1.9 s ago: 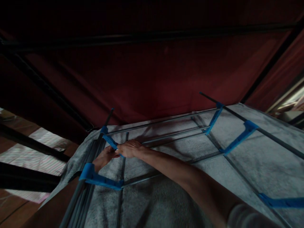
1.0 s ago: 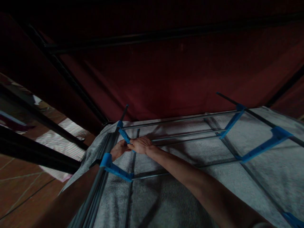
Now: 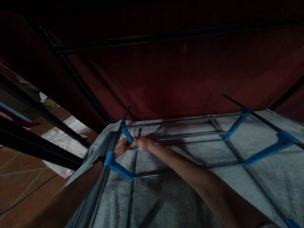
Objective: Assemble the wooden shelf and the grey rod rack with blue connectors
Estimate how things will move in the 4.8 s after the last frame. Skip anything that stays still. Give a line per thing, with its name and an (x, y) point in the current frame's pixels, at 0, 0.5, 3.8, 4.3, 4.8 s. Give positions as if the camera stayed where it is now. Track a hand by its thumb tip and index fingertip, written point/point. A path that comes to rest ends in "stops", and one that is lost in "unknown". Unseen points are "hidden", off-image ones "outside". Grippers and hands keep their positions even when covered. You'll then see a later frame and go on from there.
right hand: (133, 146)/(134, 144) (136, 146)/(136, 145) (214, 159)/(209, 154) stops

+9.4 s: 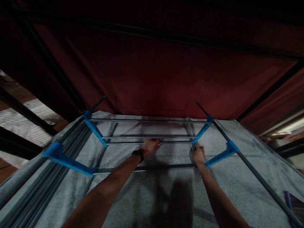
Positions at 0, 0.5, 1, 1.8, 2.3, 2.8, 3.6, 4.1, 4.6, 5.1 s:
left hand: (160, 145)/(159, 144) (161, 143)/(160, 143) (160, 144)/(160, 142) (161, 139)/(161, 137) (163, 139)/(161, 137) (153, 141)/(156, 134) (117, 181)/(124, 170) (121, 169)/(126, 164) (123, 168)/(128, 162) (123, 169)/(128, 161)

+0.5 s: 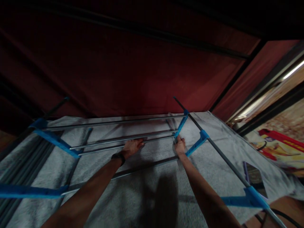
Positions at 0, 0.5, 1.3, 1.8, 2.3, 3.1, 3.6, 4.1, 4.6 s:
left hand: (143, 143)/(143, 143) (143, 144)/(143, 142) (143, 139)/(143, 137) (144, 138)/(143, 136) (134, 143)/(136, 134) (94, 196)/(103, 181) (98, 181)/(105, 173) (101, 179)/(108, 171) (101, 180)/(108, 170)

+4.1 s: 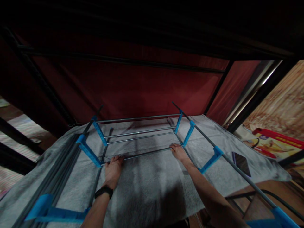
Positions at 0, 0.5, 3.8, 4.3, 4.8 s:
grey metal rod: hidden hidden hidden (132, 141) (137, 148)
right hand: (172, 149)/(169, 147) (167, 169)/(167, 161) (167, 166)/(166, 159) stops

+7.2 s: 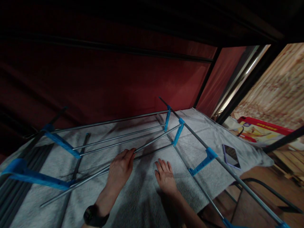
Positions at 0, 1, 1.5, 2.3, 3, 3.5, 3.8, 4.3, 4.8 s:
grey metal rod: (126, 156) (121, 159) (123, 172) (128, 180) (135, 178) stops
left hand: (134, 155)/(136, 150) (130, 154)/(131, 152) (134, 167)/(137, 163) (134, 183)/(141, 174) (125, 187)/(129, 179) stops
right hand: (157, 171)/(155, 164) (157, 171)/(155, 164) (157, 173)/(156, 164) (167, 162)/(170, 155) (174, 159)/(184, 154) stops

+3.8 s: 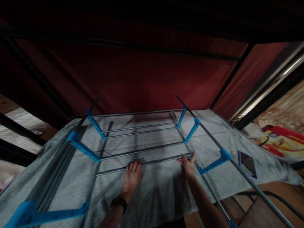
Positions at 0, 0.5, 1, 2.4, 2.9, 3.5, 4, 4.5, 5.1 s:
grey metal rod: (147, 163) (147, 164) (147, 164) (146, 164) (147, 164) (147, 165) (141, 156) (137, 147) (139, 134)
left hand: (137, 170)/(142, 164) (139, 169)/(141, 164) (138, 170)/(142, 164) (138, 170)/(142, 164) (137, 170)/(142, 164) (138, 170)/(143, 164) (142, 160)/(149, 156) (139, 148)/(144, 146) (145, 134)/(149, 130)

